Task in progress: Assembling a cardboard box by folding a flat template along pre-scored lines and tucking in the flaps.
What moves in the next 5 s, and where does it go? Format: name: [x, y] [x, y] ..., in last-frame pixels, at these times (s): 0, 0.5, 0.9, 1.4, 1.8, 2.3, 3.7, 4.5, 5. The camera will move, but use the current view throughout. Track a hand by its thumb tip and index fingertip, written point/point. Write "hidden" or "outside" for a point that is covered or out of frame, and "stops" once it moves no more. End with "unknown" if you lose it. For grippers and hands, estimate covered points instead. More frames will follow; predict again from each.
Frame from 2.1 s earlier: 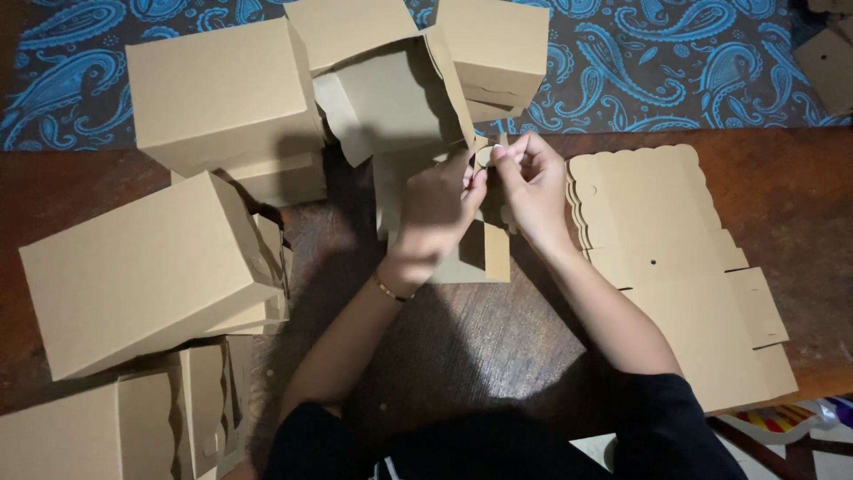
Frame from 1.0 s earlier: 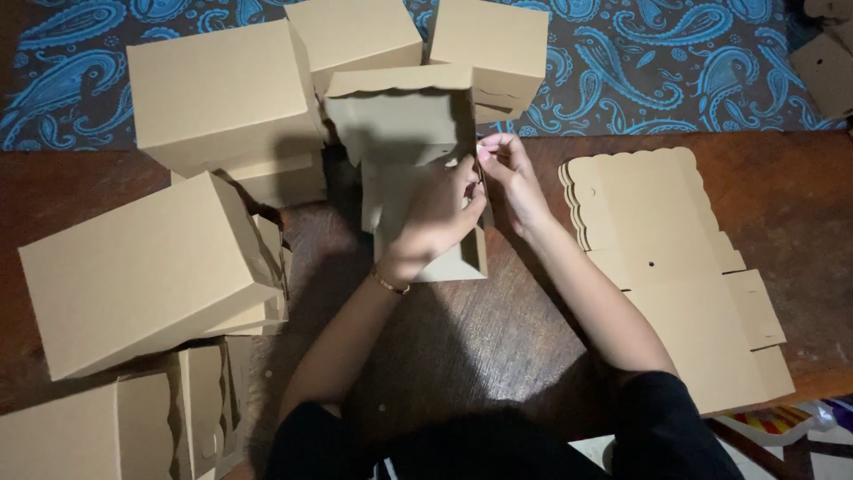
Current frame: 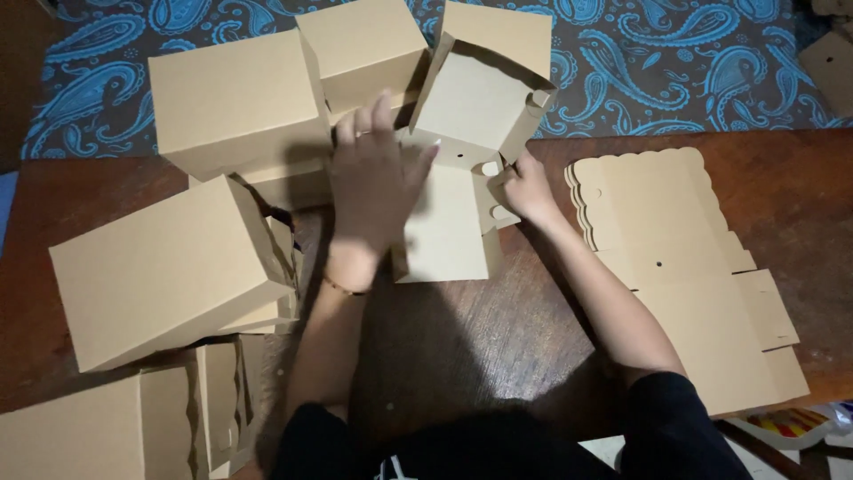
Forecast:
partly folded cardboard box with scalloped lid: [453, 163] [453, 158] [473, 150] [495, 166] [542, 202] [537, 197] [514, 178] [506, 175] [501, 171]
left hand: [443, 147]/[391, 108] [440, 185]/[402, 122] [441, 172]/[408, 122] [456, 178]/[438, 127] [497, 234]/[514, 148] [474, 212]/[500, 153] [479, 156]/[472, 136] [476, 176]/[469, 141] [471, 167]/[466, 141]
right hand: [506, 165]/[497, 155] [494, 157]/[498, 169] [512, 153]/[513, 174] [517, 184]/[526, 194] [524, 120]/[525, 177] [564, 132]/[553, 163] [496, 159]/[491, 189] [493, 163]/[488, 193] [486, 164]/[485, 181]

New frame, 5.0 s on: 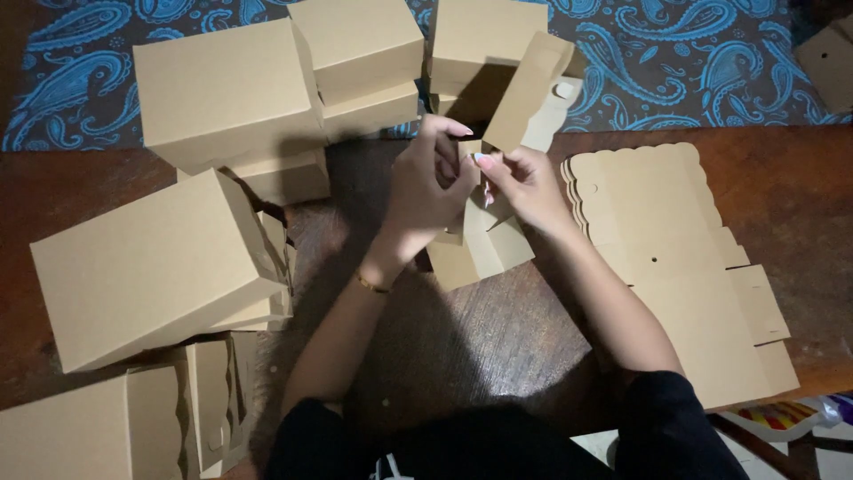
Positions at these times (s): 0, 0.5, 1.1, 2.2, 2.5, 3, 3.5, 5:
partly folded cardboard box with scalloped lid: [498, 167] [512, 185] [468, 207] [436, 216] stops
left hand: [468, 163]/[463, 137] [474, 182]/[475, 160] [427, 234]/[406, 221] [403, 252]/[378, 234] [409, 250]/[382, 253] [393, 253]/[386, 270] [399, 242]/[386, 266] [409, 241]/[387, 258]
right hand: [482, 160]/[481, 177] [490, 160]/[460, 165] [428, 223]/[428, 236] [404, 244]/[405, 247] [405, 249]/[409, 250] [407, 243]/[410, 247] [404, 245]/[403, 257] [413, 241]/[403, 246]

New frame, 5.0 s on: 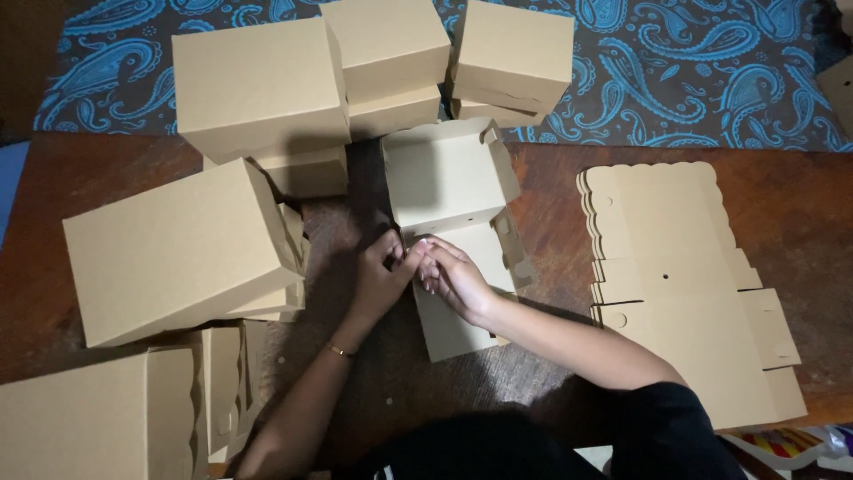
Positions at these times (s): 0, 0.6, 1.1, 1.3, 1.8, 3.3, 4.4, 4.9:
left hand: [423, 244]/[400, 259] [409, 236]/[398, 257] [385, 232]/[385, 251] [389, 231]/[386, 255] [379, 222]/[380, 254] [403, 304]/[443, 327] [510, 355]/[493, 349] [511, 350]/[494, 352]
right hand: [426, 245]/[417, 248] [430, 241]/[418, 254] [427, 246]/[415, 260] [427, 246]/[415, 260] [425, 246]/[413, 262] [398, 357]/[385, 306] [522, 254]/[528, 268] [518, 261]/[527, 289]

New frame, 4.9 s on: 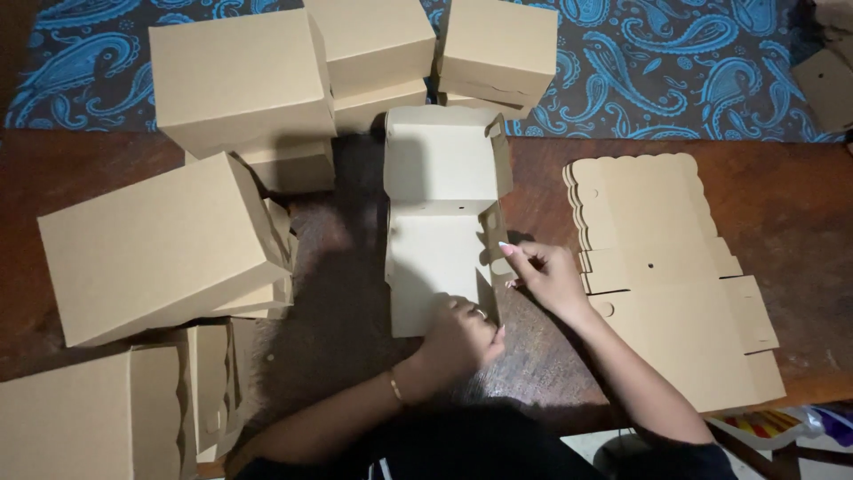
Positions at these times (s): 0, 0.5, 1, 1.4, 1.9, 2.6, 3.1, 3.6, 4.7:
partly folded cardboard box with scalloped lid: [444, 211] [457, 196] [467, 170] [456, 163] [453, 162] [452, 163] [453, 162] [445, 162] [469, 173]
left hand: [502, 338]/[486, 341] [481, 279]/[468, 285] [490, 238]/[485, 237] [465, 225]/[467, 235] [467, 220]/[474, 237] [463, 220]/[466, 249] [468, 218]/[464, 262] [467, 223]/[466, 264] [474, 223]/[459, 266]
right hand: [507, 250]/[517, 278] [504, 257]/[502, 273] [505, 234]/[501, 252] [493, 220]/[490, 238] [489, 220]/[487, 241] [487, 225]/[489, 248] [492, 220]/[491, 244] [488, 226]/[493, 252] [499, 244]/[508, 252]

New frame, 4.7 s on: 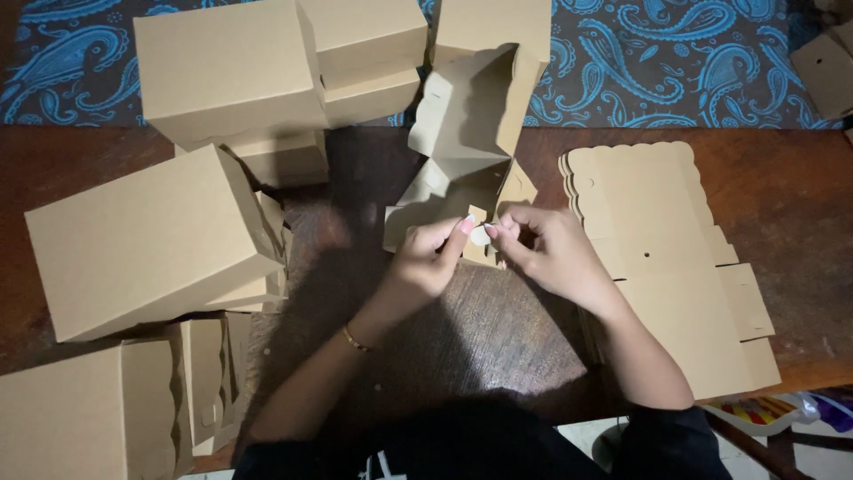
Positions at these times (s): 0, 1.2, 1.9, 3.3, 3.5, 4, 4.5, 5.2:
partly folded cardboard box with scalloped lid: [461, 163] [456, 155] [458, 150] [461, 218] [465, 226] [470, 234] stops
left hand: [467, 213]/[452, 257] [483, 247]/[475, 206] [478, 230]/[470, 197] [437, 325]/[422, 294] [431, 318]/[413, 298] [425, 325]/[414, 297] [424, 322]/[413, 305] [411, 310]/[390, 281]
right hand: [493, 234]/[501, 242] [501, 217]/[502, 231] [496, 197]/[491, 207] [453, 308]/[448, 283] [448, 314]/[446, 289] [449, 319]/[469, 316] [440, 319]/[444, 310] [426, 314]/[433, 313]

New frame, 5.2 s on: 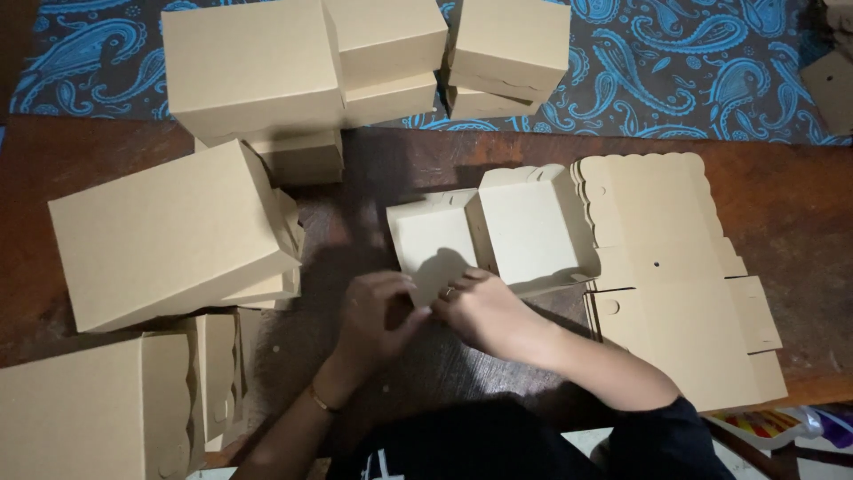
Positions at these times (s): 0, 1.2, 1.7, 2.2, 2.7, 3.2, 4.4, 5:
partly folded cardboard box with scalloped lid: [485, 240] [476, 231] [473, 234] [471, 236] [457, 261] [460, 270] [452, 237] [446, 236]
left hand: [426, 312]/[406, 283] [439, 192]/[439, 173] [481, 189]/[455, 175] [463, 192]/[450, 173] [473, 222]/[464, 200] [481, 229]/[470, 210] [478, 223]/[484, 222] [491, 228]/[498, 223]
right hand: [438, 317]/[445, 316] [507, 167]/[505, 150] [502, 182]/[489, 169] [488, 176]/[493, 174] [501, 212]/[501, 217] [499, 229]/[503, 231] [506, 226]/[508, 222] [502, 214]/[537, 177]

